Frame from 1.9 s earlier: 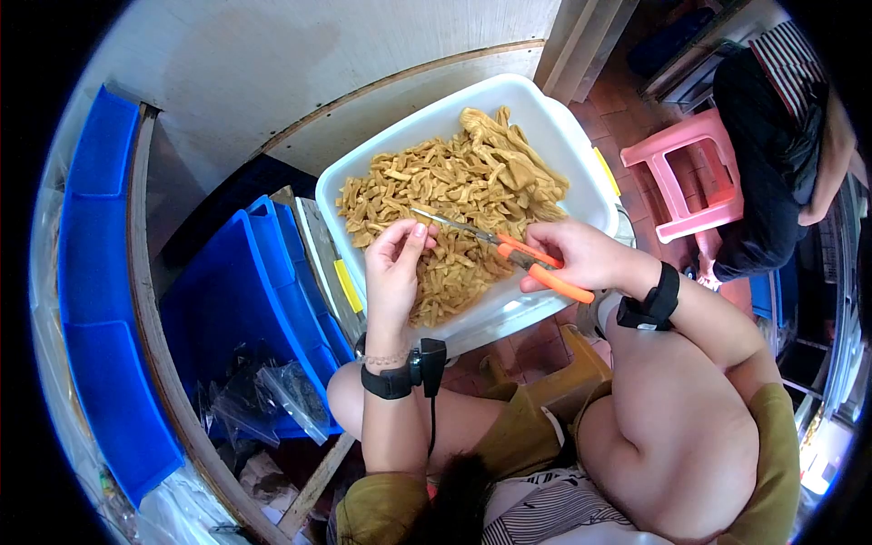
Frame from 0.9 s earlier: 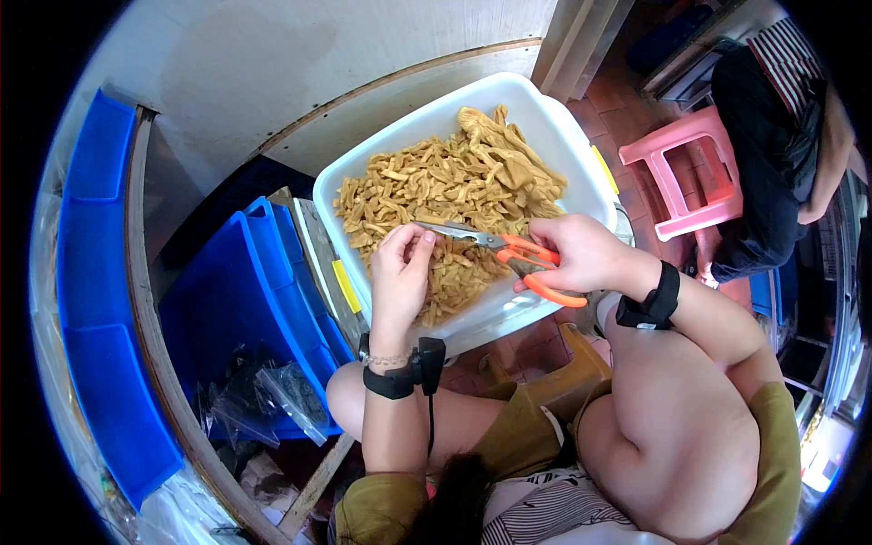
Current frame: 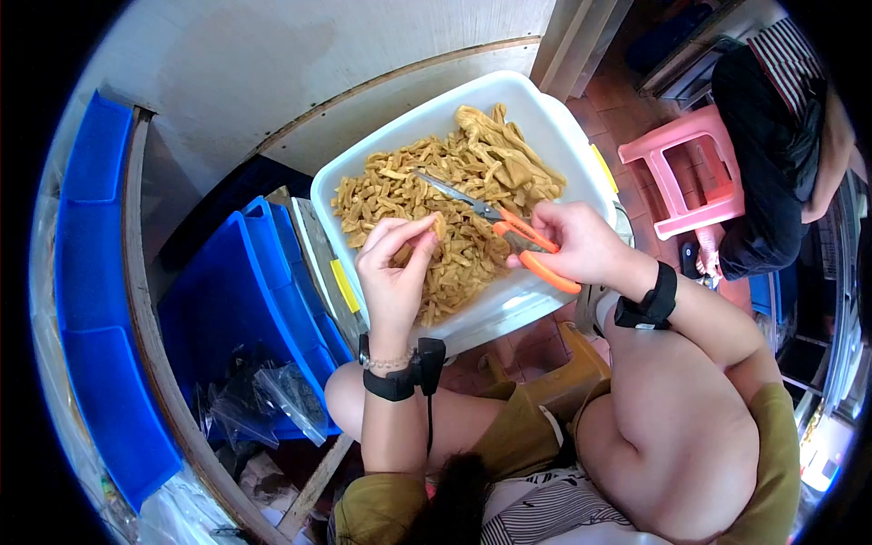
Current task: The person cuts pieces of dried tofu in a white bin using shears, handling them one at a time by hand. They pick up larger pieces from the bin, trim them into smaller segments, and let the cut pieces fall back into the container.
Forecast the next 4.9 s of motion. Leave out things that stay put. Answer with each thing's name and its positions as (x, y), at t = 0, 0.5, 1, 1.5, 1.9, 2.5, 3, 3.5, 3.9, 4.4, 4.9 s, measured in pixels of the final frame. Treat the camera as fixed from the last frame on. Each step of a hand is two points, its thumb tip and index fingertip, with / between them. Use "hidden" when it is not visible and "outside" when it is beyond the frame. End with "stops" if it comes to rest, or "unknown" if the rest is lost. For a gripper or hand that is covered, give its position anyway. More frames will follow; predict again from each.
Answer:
orange-handled shears: (501, 219) (505, 211) (516, 190) (543, 161) (524, 162) (513, 216) (518, 192) (504, 235) (509, 246) (500, 220) (508, 236)
small dried tofu piece: (437, 225) (437, 229) (418, 223) hidden hidden hidden hidden hidden hidden hidden hidden
long dried tofu piece: (510, 165) (510, 165) (510, 165) (510, 165) (505, 164) (405, 184) (365, 215) (386, 228) stops
left hand: (434, 233)/(432, 213) (435, 232)/(425, 227) (430, 222)/(421, 227) (432, 227)/(417, 247) (428, 221)/(417, 249) (393, 210)/(384, 184) (389, 213)/(371, 204) (413, 230)/(400, 215) (405, 237)/(400, 214) (407, 221)/(412, 207) (406, 219)/(413, 204)
right hand: (511, 260)/(555, 245) (514, 252)/(555, 240) (531, 227)/(564, 219) (549, 188)/(589, 171) (528, 179)/(563, 176) (542, 249)/(579, 223) (540, 244)/(561, 203) (526, 272)/(539, 239) (527, 274)/(532, 273) (534, 262)/(541, 212) (528, 274)/(533, 242)

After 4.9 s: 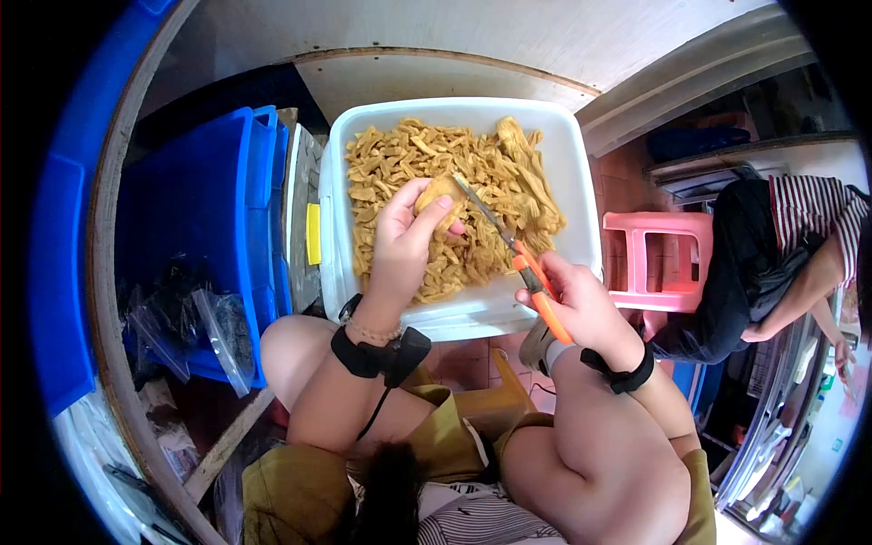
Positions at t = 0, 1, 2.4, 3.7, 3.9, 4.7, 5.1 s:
long dried tofu piece: (440, 199) (463, 223) (450, 219) (450, 219) (449, 215) (463, 209) (437, 200)
left hand: (448, 195)/(456, 184) (468, 219)/(476, 215) (452, 198)/(464, 202) (452, 197)/(468, 206) (451, 194)/(467, 205) (463, 197)/(472, 207) (434, 182)/(448, 185)
right hand: (525, 293)/(537, 266) (520, 297)/(551, 265) (521, 283)/(557, 270) stops

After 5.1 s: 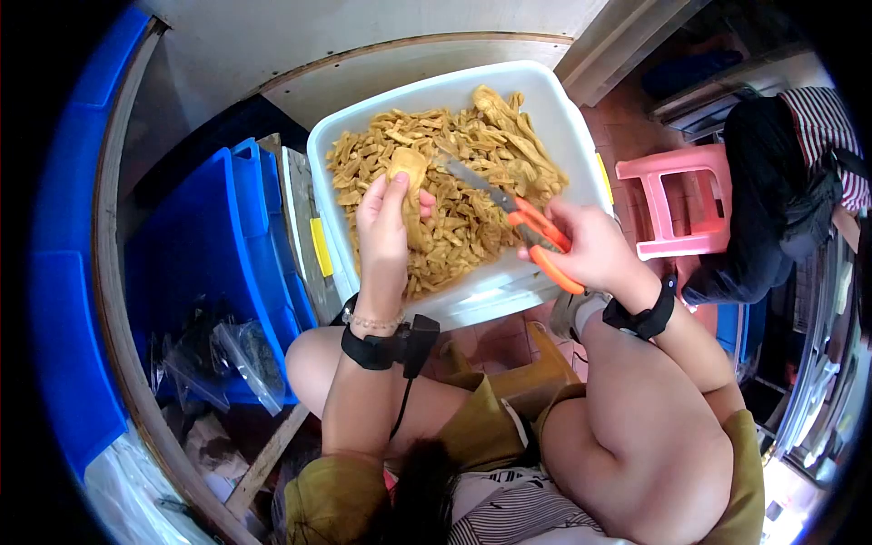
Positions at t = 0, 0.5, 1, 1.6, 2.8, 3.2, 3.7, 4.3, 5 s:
orange-handled shears: (514, 208) (506, 213) (505, 214) (505, 214) (503, 222) (502, 217) (504, 217) (502, 223) (511, 199)
long dried tofu piece: (410, 188) (445, 195) (429, 203) (455, 202) (454, 206) (439, 205) (443, 198) (420, 197) (441, 198)
left hand: (404, 171)/(421, 170) (437, 185)/(455, 185) (422, 176)/(443, 170) (454, 193)/(467, 196) (446, 199)/(460, 196) (434, 191)/(454, 186) (442, 187)/(453, 190) (431, 178)/(442, 184) (443, 182)/(451, 189)
right hand: (521, 249)/(558, 235) (514, 258)/(551, 232) (520, 264)/(553, 237) (519, 258)/(551, 236) (515, 268)/(549, 239) (516, 265)/(550, 239) (515, 262)/(550, 238) (514, 266)/(546, 242) (514, 244)/(549, 239)

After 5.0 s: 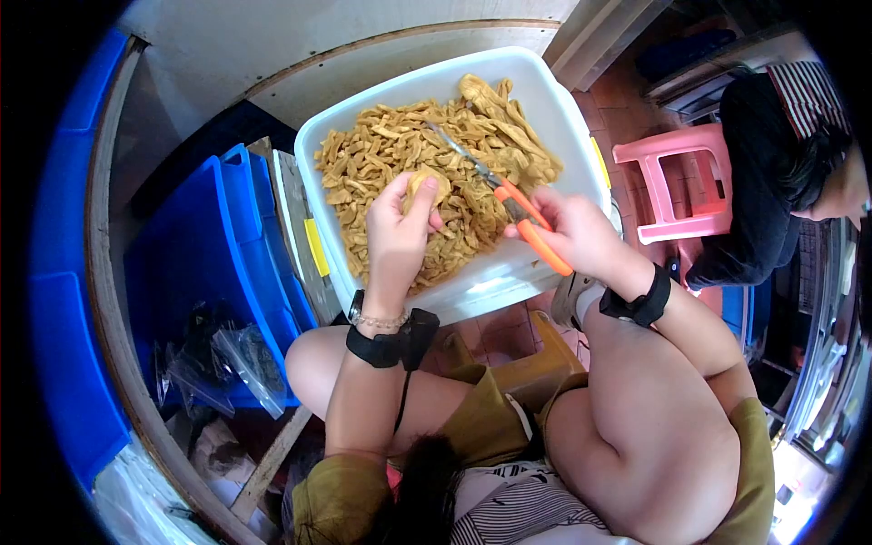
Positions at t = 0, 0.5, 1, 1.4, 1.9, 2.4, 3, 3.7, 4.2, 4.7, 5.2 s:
orange-handled shears: (500, 188) (497, 208) (499, 212) (501, 211) (497, 210) (495, 206) (495, 210) (500, 199) (497, 213) stops
long dried tofu piece: (428, 191) (411, 194) (411, 203) (434, 198) (422, 196) (416, 202) (446, 198) (403, 191) (437, 196) (428, 201) (458, 203)
left hand: (429, 175)/(438, 182) (399, 170)/(416, 163) (402, 178)/(421, 163) (428, 181)/(445, 173) (414, 174)/(434, 165) (410, 171)/(429, 167) (441, 185)/(456, 181) (393, 168)/(411, 164) (430, 176)/(449, 168) (419, 173)/(440, 166) (451, 192)/(462, 191)
right hand: (505, 234)/(542, 227) (506, 252)/(542, 230) (519, 263)/(553, 225) (512, 263)/(546, 222) (510, 268)/(542, 221) (510, 259)/(544, 226) (503, 260)/(541, 231) (511, 248)/(550, 224) (506, 264)/(537, 231) stops

